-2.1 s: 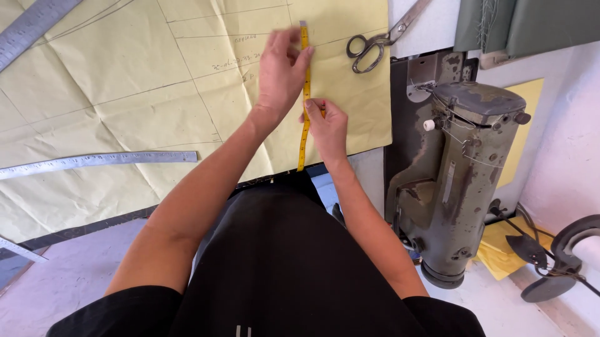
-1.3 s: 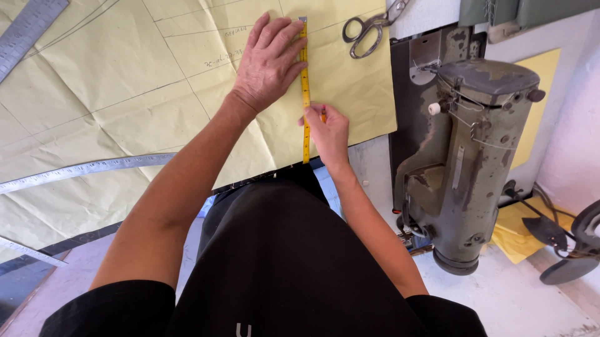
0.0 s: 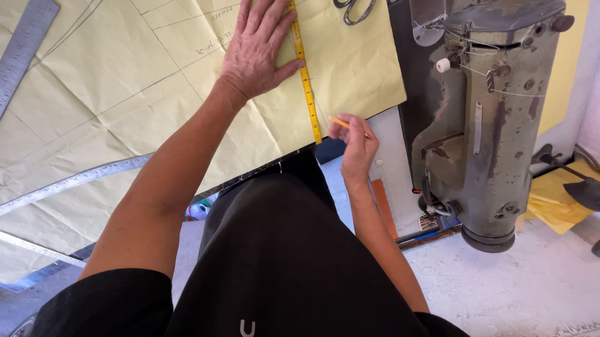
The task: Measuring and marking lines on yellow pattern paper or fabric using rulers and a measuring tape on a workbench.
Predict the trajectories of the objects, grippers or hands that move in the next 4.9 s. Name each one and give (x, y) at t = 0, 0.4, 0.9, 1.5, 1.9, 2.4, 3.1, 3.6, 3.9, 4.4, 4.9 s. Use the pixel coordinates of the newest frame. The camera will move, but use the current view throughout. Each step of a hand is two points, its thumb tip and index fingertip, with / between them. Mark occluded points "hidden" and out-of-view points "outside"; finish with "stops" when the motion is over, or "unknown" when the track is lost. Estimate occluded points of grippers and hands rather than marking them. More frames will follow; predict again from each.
yellow measuring tape: (307, 84) (305, 90) (305, 91) (306, 91) (307, 90) (306, 93) (305, 97) (307, 99) (307, 100) (309, 101) (321, 116)
yellow pencil: (345, 124) (333, 96) (329, 97) (333, 102) (311, 122) (321, 140) (333, 103) (333, 105) (332, 106) (335, 111) hidden
left hand: (307, 59)/(293, 11) (302, 61)/(289, 12) (301, 69)/(285, 19) (303, 68)/(286, 20) (307, 75)/(287, 19) (307, 77)/(286, 19) (306, 89)/(283, 26) (307, 93)/(286, 24) (306, 93)/(287, 24) (306, 92)/(286, 26) (319, 96)/(311, 104)
right hand: (353, 120)/(336, 118) (324, 92)/(320, 90) (320, 91)/(316, 89) (326, 99)/(322, 94) (314, 132)/(304, 124) (316, 131)/(308, 122) (325, 99)/(319, 95) (323, 99)/(317, 97) (322, 101)/(317, 99) (325, 104)/(317, 103) (342, 127)/(336, 108)

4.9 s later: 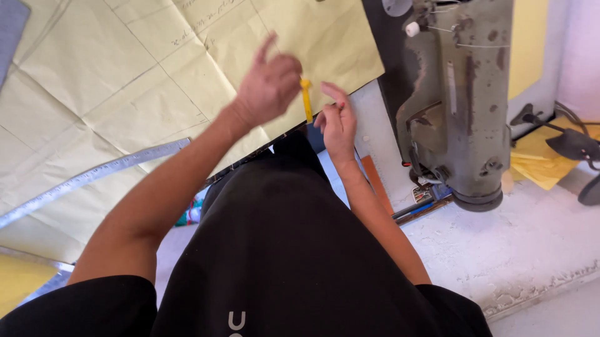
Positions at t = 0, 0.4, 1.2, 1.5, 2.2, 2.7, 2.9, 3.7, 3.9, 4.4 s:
yellow measuring tape: (307, 98) (315, 140) (375, 179) (360, 190) (381, 186) stops
yellow pencil: hidden hidden (417, 194) (391, 188) (339, 173) (314, 184) (308, 187) (310, 111) (311, 91) (312, 42)
curved metal ruler: (84, 178) (84, 178) (69, 191) (66, 187) (67, 191) (92, 179) stops
L-shaped metal square ruler: (9, 33) (9, 33) (9, 33) (9, 33) (9, 33) outside outside (286, 52) (274, 57) (276, 55)
left hand: (302, 77)/(295, 86) (249, 89)/(244, 96) (168, 154)/(152, 144) (167, 145)/(156, 136) (105, 172)/(75, 160) outside outside (290, 72)/(262, 12) (288, 71)/(263, 8) (288, 69)/(263, 4)
right hand: (327, 106)/(320, 88) (378, 191)/(377, 194) (413, 183)/(418, 182) (385, 177)/(390, 170) (332, 169)/(331, 159) (306, 179)/(301, 170) (296, 178)/(292, 169) (316, 156)/(325, 168) (314, 154)/(317, 159) (312, 38)/(303, 36)

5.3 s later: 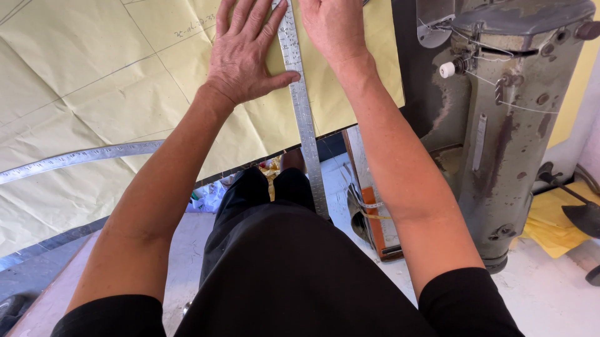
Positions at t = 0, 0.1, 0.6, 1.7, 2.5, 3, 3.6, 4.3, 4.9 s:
yellow measuring tape: (373, 212) (373, 212) hidden (391, 215) (313, 130) (310, 108) (307, 113) (302, 89) (299, 84)
yellow pencil: hidden hidden hidden hidden hidden hidden hidden (341, 131) (319, 56)
L-shaped metal square ruler: (295, 75) (296, 77) (293, 82) (246, 72) (252, 108) stops
left hand: (303, 75)/(284, 3) (303, 75)/(285, 4) (299, 76)/(279, 2) (252, 63)/(240, 42) (263, 31)/(260, 41) (305, 54)/(291, 14) (304, 55)/(292, 4) (302, 66)/(288, 5) (303, 65)/(285, 3)
right hand: outside/(320, 8) outside/(317, 10) (280, 19)/(288, 38) (406, 220)/(400, 217) (348, 221)/(342, 220) (328, 201)/(319, 203) (319, 203)/(315, 202) (358, 118)/(334, 122) (305, 50)/(298, 52)

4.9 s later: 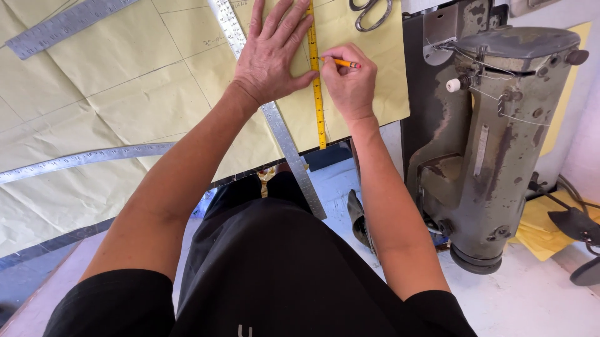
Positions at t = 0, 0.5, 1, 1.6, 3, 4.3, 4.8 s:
yellow measuring tape: (317, 89) (317, 89) (340, 142) (340, 224) (289, 185) (266, 209) (571, 238)
yellow pencil: (341, 63) (340, 68) (360, 170) (375, 248) hidden (304, 222) hidden
L-shaped metal square ruler: (270, 110) (270, 110) (270, 110) (270, 110) (316, 69) (342, 89) (342, 89)
left hand: (322, 71)/(310, 15) (322, 71)/(311, 15) (343, 148)/(332, 142) (289, 182)/(289, 173) (219, 193)/(223, 179) (248, 244)/(256, 252) unknown
right hand: (328, 57)/(322, 58) (326, 60)/(320, 58) (353, 142)/(339, 132) (387, 243)/(379, 240) (336, 173)/(349, 169) (282, 206)/(293, 180) outside

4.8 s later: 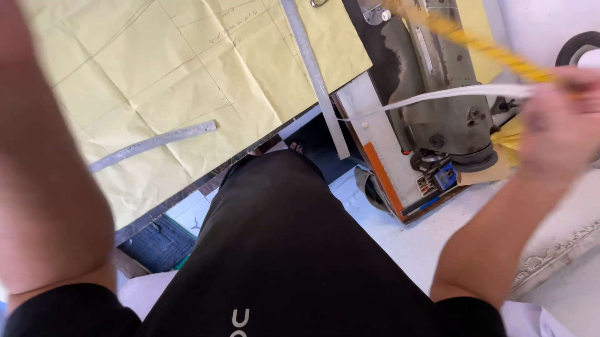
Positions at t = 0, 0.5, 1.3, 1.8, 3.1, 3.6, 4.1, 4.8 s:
yellow measuring tape: (483, 49) (508, 107) (376, 149) (393, 159) hidden hidden hidden hidden
yellow pencil: hidden hidden (413, 144) (349, 143) (311, 51) outside (258, 21) (288, 41)
curved metal ruler: (127, 152) (127, 152) (127, 152) (105, 161) (130, 138) (206, 110) (224, 102) (236, 96)
L-shaped metal square ruler: (307, 54) (307, 54) (307, 54) (309, 68) outside outside stops
right hand: (537, 91)/(559, 78) outside (409, 143)/(419, 133) (337, 144)/(356, 131) (307, 56)/(305, 35) outside/(247, 14) (256, 24)/(257, 35) (289, 46)/(290, 49)

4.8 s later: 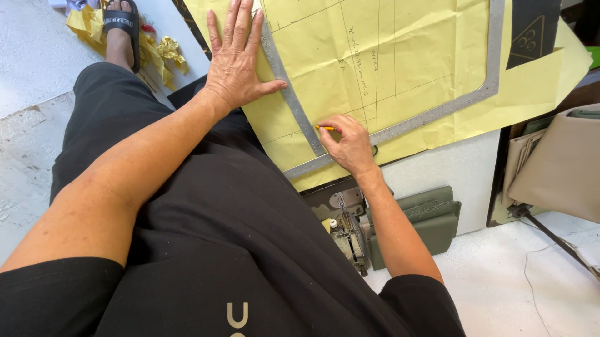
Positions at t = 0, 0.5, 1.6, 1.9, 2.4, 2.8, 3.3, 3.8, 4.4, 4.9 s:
yellow pencil: (327, 127) (321, 123) (292, 46) (279, 7) outside (325, 71) (305, 136) stops
curved metal ruler: (271, 51) (268, 40) (262, 25) (261, 26) (260, 24) (245, 49) (250, 58) stops
left hand: (291, 84)/(261, 10) (293, 85)/(260, 8) (287, 84)/(260, 9) (286, 86)/(261, 10) (283, 87)/(259, 10) (265, 88)/(240, 15) (273, 92)/(248, 18) stops
right hand: (321, 128)/(319, 127) (315, 125)/(315, 125) (284, 54)/(287, 63) (270, 11)/(270, 23) outside (316, 71)/(313, 62) (300, 136)/(296, 136) stops

